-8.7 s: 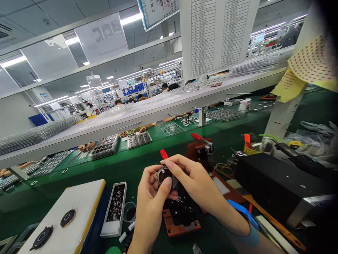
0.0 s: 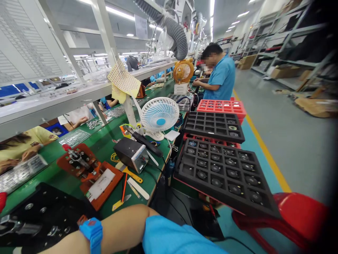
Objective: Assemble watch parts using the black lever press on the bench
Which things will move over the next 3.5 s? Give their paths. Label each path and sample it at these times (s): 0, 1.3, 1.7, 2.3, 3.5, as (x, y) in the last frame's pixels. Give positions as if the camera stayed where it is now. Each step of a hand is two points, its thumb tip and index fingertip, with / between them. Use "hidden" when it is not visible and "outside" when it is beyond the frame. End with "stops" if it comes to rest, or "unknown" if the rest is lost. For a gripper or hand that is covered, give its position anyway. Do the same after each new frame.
black foam tray full of watch parts: (222, 171) (221, 175) (211, 180) (208, 181) (220, 175)

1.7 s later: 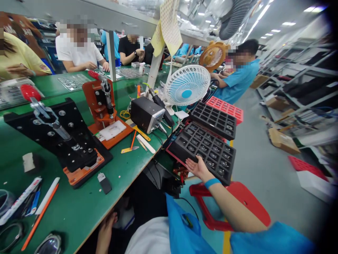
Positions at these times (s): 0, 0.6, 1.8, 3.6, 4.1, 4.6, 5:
black foam tray full of watch parts: (205, 150) (201, 151) (214, 148) hidden hidden hidden hidden
left hand: (156, 210)/(154, 210) (157, 213)/(154, 210) (155, 214)/(154, 211) outside outside outside outside
right hand: (236, 158)/(229, 160) (240, 159)/(232, 160) (260, 143)/(255, 144) unknown

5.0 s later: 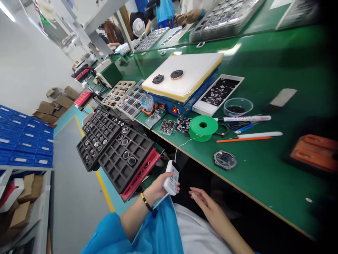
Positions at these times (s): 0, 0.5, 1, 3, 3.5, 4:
white power bank with cable: (172, 177) (169, 186) (159, 189) (159, 136) (158, 131) (153, 136)
black foam tray with a few watch cases: (126, 157) (126, 157) (126, 157) (126, 157) (126, 157) (140, 143)
left hand: (214, 175)/(219, 180) (212, 194)/(221, 188) (208, 200)/(218, 195) (189, 181)/(189, 177) (190, 175)/(193, 172) (186, 169)/(184, 165)
right hand: (235, 196)/(231, 192) (235, 197)/(232, 197) (223, 191)/(225, 186) (191, 145)/(194, 146) (195, 146)/(194, 142) (211, 166)/(207, 163)

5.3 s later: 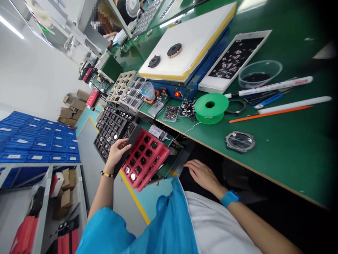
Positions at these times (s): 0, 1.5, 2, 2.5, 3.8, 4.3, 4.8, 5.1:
black foam tray with a few watch cases: (126, 147) (128, 147) (133, 145) (133, 146) (129, 151) (130, 150) (131, 149) (143, 148)
left hand: (171, 146)/(169, 141) (165, 142)/(164, 137) (166, 142)/(165, 137) (167, 142)/(166, 137) (180, 161)/(180, 157) unknown
right hand: (232, 169)/(225, 169) (231, 169)/(225, 168) (229, 169)/(224, 167) (219, 167)/(217, 167) (173, 149)/(170, 134) (178, 149)/(173, 135) (178, 150)/(172, 137) (190, 156)/(187, 145)

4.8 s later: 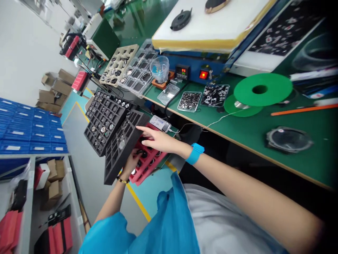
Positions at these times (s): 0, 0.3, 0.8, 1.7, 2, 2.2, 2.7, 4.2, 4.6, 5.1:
black foam tray with a few watch cases: (124, 145) (140, 142) (164, 131) stops
round black watch case: hidden (180, 170) (218, 164) (242, 176) (240, 170) (240, 168) (244, 167) (243, 158) (244, 157) (248, 157)
left hand: (188, 156)/(187, 155) (226, 183)/(224, 178) (280, 198)/(268, 187) (322, 224)/(303, 212) (307, 212)/(289, 185) (300, 203)/(292, 187) (303, 203)/(298, 198) (294, 196)/(291, 181) (298, 198)/(294, 180) (302, 198)/(302, 190)
right hand: (184, 144)/(176, 128) (197, 150)/(192, 138) (268, 171)/(248, 160) (332, 222)/(299, 199) (327, 218)/(300, 197) (325, 213)/(300, 197) (321, 207)/(295, 194) (306, 206)/(298, 185) (300, 201)/(307, 184) (308, 206)/(302, 196)

